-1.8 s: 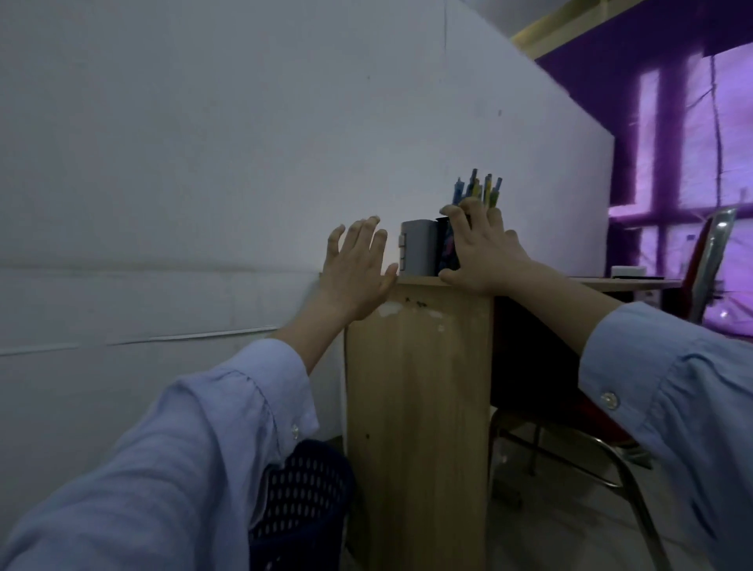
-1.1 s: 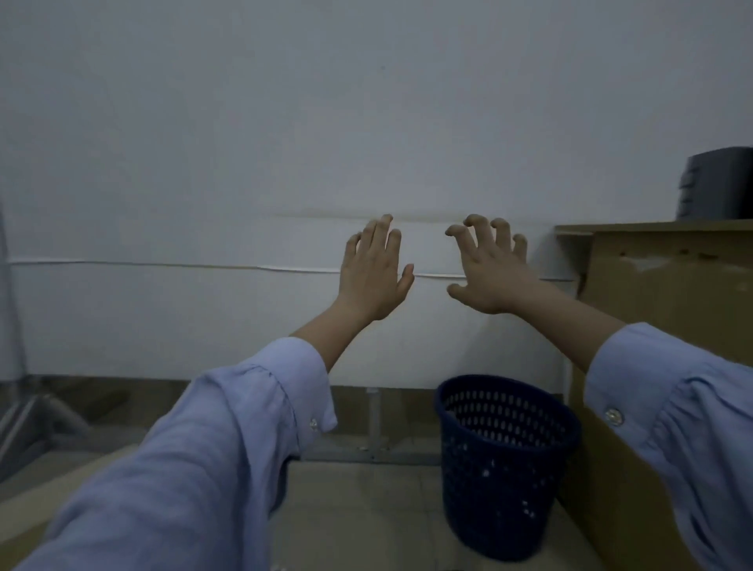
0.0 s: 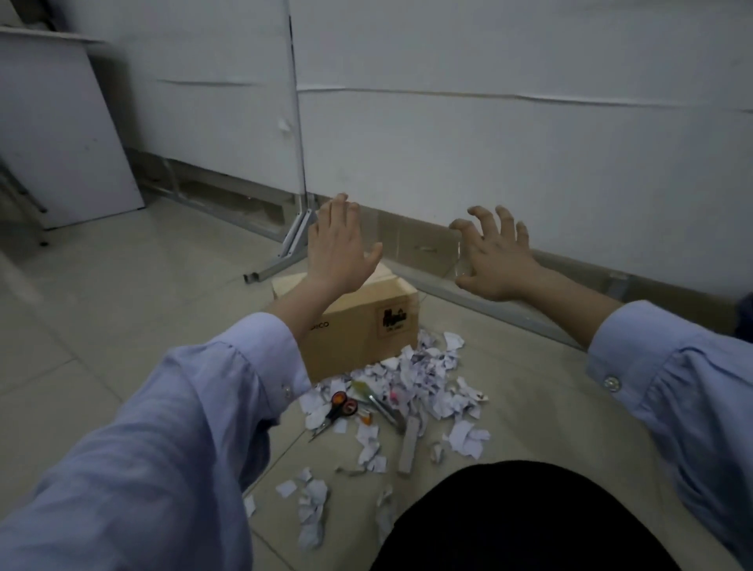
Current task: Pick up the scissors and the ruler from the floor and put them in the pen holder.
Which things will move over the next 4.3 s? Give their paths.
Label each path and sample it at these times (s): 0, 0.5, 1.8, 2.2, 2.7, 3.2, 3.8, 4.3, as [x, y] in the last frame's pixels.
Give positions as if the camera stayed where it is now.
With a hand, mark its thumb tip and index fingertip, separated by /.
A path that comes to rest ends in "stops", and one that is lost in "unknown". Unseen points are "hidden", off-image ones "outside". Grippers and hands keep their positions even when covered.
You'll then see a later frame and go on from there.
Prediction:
red and black scissors: [337, 411] [337, 411] [353, 388] [360, 411] [363, 412] [367, 380] [409, 316] [552, 264]
small orange stapler: [365, 417] [365, 417] [365, 417] [367, 416] [371, 417] [380, 386] [424, 315] [564, 261]
short white ruler: [408, 444] [408, 444] [408, 444] [408, 444] [403, 453] [399, 419] [456, 304] [615, 249]
yellow-green utility knife: [379, 404] [379, 404] [378, 365] [410, 413] [412, 439] [404, 411] [481, 325] [625, 292]
left hand: [378, 240]/[351, 204] [333, 363]/[318, 344] [350, 391]/[351, 386] [357, 411]/[364, 393] [362, 396]/[372, 388] [370, 385]/[365, 383] [428, 304]/[433, 315] [573, 237]/[580, 255]
right hand: [455, 277]/[454, 221] [387, 372]/[393, 353] [374, 370]/[380, 363] [409, 415]/[403, 412] [411, 432]/[396, 430] [406, 412]/[388, 405] [454, 313]/[457, 319] [611, 250]/[603, 262]

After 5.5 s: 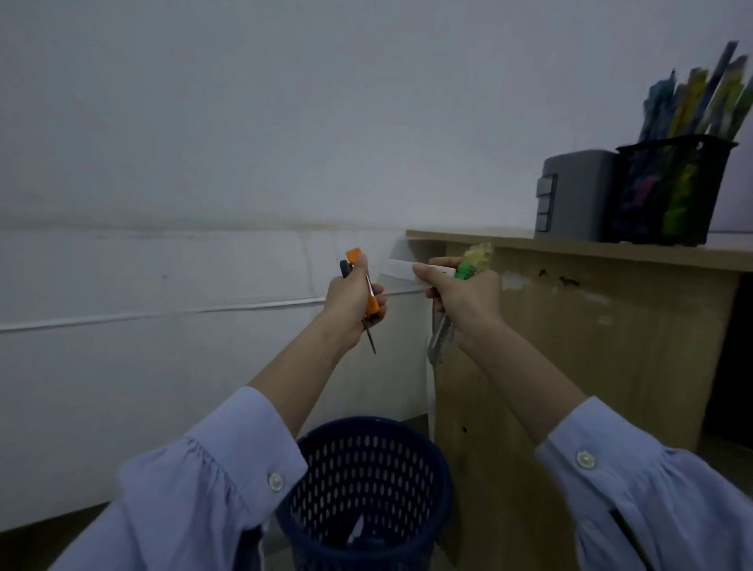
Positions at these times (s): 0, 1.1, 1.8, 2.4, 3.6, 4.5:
red and black scissors: [356, 297] [476, 106] [559, 68] [557, 111] [581, 133] [593, 73]
small orange stapler: [366, 284] [492, 73] [592, 60] [593, 117] [588, 146] [591, 143]
short white ruler: [414, 271] [586, 15] [619, 95] [616, 125] [619, 120] hidden
yellow-green utility knife: [458, 300] outside [694, 38] [670, 81] [662, 96] [617, 105]
left hand: [361, 254]/[375, 279] [496, 38]/[497, 84] [604, 33]/[593, 59] [604, 95]/[604, 99] [592, 137]/[610, 133] [605, 52]/[602, 57]
right hand: [414, 266]/[428, 266] outside [622, 71]/[622, 82] [615, 116]/[614, 126] [610, 122]/[620, 141] [625, 73]/[609, 84]

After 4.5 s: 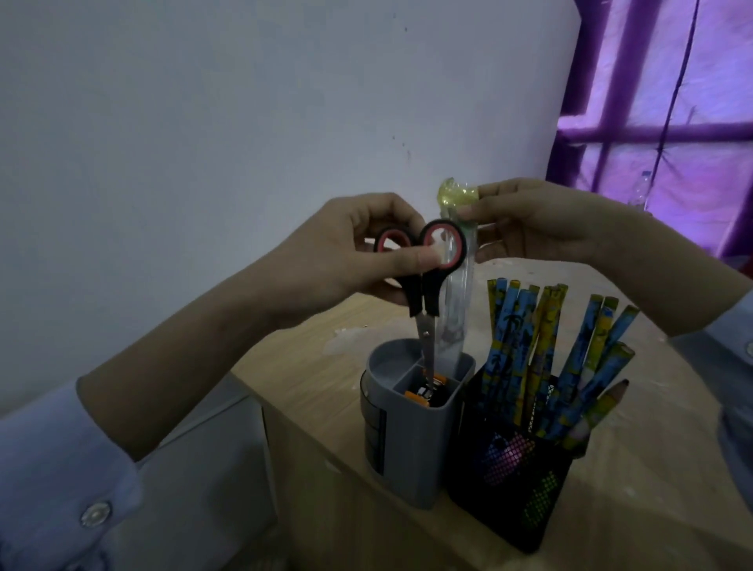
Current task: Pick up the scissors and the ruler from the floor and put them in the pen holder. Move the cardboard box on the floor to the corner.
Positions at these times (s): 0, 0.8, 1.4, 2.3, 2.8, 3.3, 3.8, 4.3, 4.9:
red and black scissors: [424, 280] [435, 299] [430, 319] [469, 352] [457, 352] [457, 352] [457, 352] hidden hidden
yellow-green utility knife: [455, 271] [458, 311] [457, 313] [441, 317] [433, 320] [433, 320] hidden hidden hidden
left hand: [440, 259]/[435, 244] [466, 287]/[453, 267] [457, 306]/[428, 292] [482, 331]/[452, 341] [429, 323]/[406, 278] [251, 330]/[220, 310] outside unknown
right hand: [462, 217]/[443, 220] [460, 266]/[439, 270] [463, 274]/[445, 277] [433, 273]/[447, 299] [443, 199]/[431, 221] [281, 231]/[289, 214] outside/[102, 504] outside unknown

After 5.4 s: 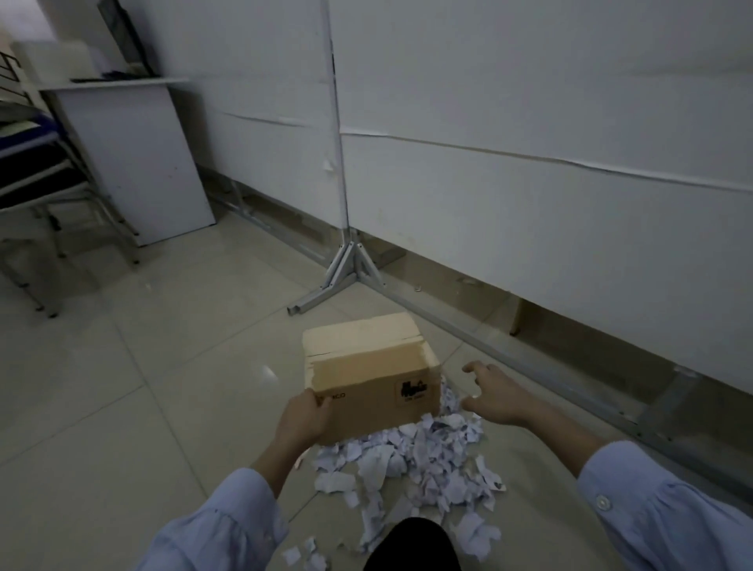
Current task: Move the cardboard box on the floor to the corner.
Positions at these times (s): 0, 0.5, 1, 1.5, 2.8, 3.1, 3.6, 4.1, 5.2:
PICO cardboard box: [371, 377] [375, 363] [373, 360] [365, 362] [345, 350] [285, 363] [209, 356] [191, 341] [244, 273]
left hand: [326, 396]/[319, 409] [307, 388]/[302, 398] [311, 384]/[313, 393] [296, 370]/[291, 383] [256, 336]/[249, 344] [192, 344]/[191, 352] [125, 338]/[125, 345] [99, 330]/[100, 338] [175, 265]/[173, 274]
right hand: [459, 401]/[465, 367] [433, 374]/[446, 354] [417, 366]/[429, 361] [412, 343]/[422, 343] [413, 313]/[414, 313] [369, 323]/[367, 321] [297, 311]/[301, 311] [268, 287]/[285, 286] [292, 245]/[299, 246]

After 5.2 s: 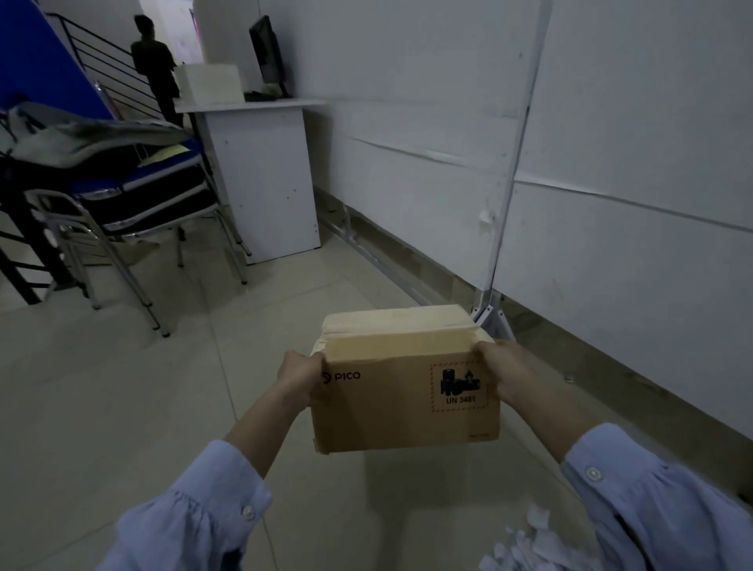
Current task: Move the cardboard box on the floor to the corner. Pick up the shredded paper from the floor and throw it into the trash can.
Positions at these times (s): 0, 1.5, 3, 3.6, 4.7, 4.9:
PICO cardboard box: [405, 379] [393, 325] [397, 330] stops
left hand: [321, 354]/[315, 364] [367, 341]/[362, 346] [370, 349]/[355, 327] [382, 440]/[358, 390] outside outside
right hand: [473, 348]/[475, 344] [445, 318]/[443, 311] [417, 335]/[421, 323] [473, 428]/[479, 394] outside/[486, 557] outside

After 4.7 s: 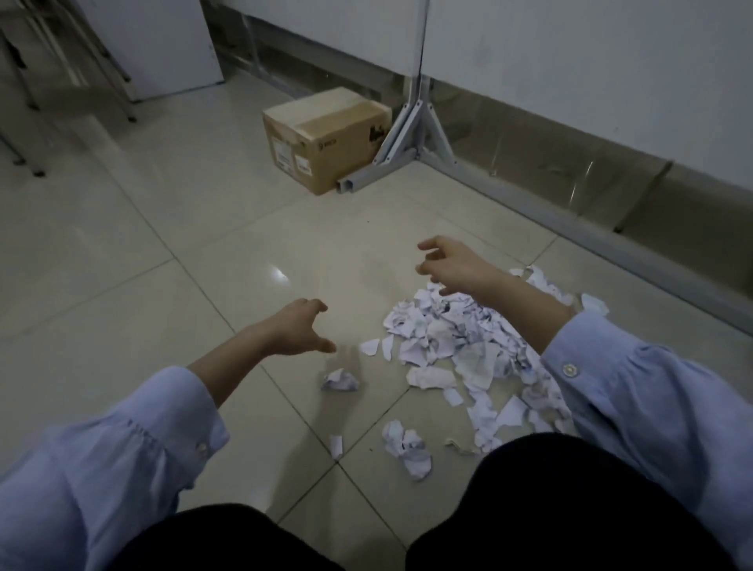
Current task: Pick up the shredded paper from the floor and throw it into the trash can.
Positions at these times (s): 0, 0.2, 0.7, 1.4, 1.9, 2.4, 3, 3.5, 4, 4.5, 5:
bunch of white paper scraps: [471, 341] [471, 341] [471, 341] [482, 343] [466, 354] [463, 346] [458, 344] [461, 349] [460, 350] [478, 322] [574, 271]
left hand: [335, 348]/[322, 306] [321, 432]/[315, 369] [382, 474]/[338, 370] [449, 433]/[416, 375] [465, 397]/[451, 359] [449, 382]/[403, 332] [462, 363]/[410, 310] [503, 370]/[462, 311] [499, 354]/[474, 329] [521, 333]/[499, 322] [634, 301]/[611, 282]
right hand: [417, 264]/[419, 247] [418, 304]/[419, 284] [475, 520]/[492, 421] [484, 446]/[494, 446] [500, 380]/[511, 348] [571, 317]/[577, 297] [554, 316]/[572, 275] [507, 370]/[502, 296] [491, 363]/[487, 304] [514, 336]/[515, 291] [626, 308]/[635, 260]

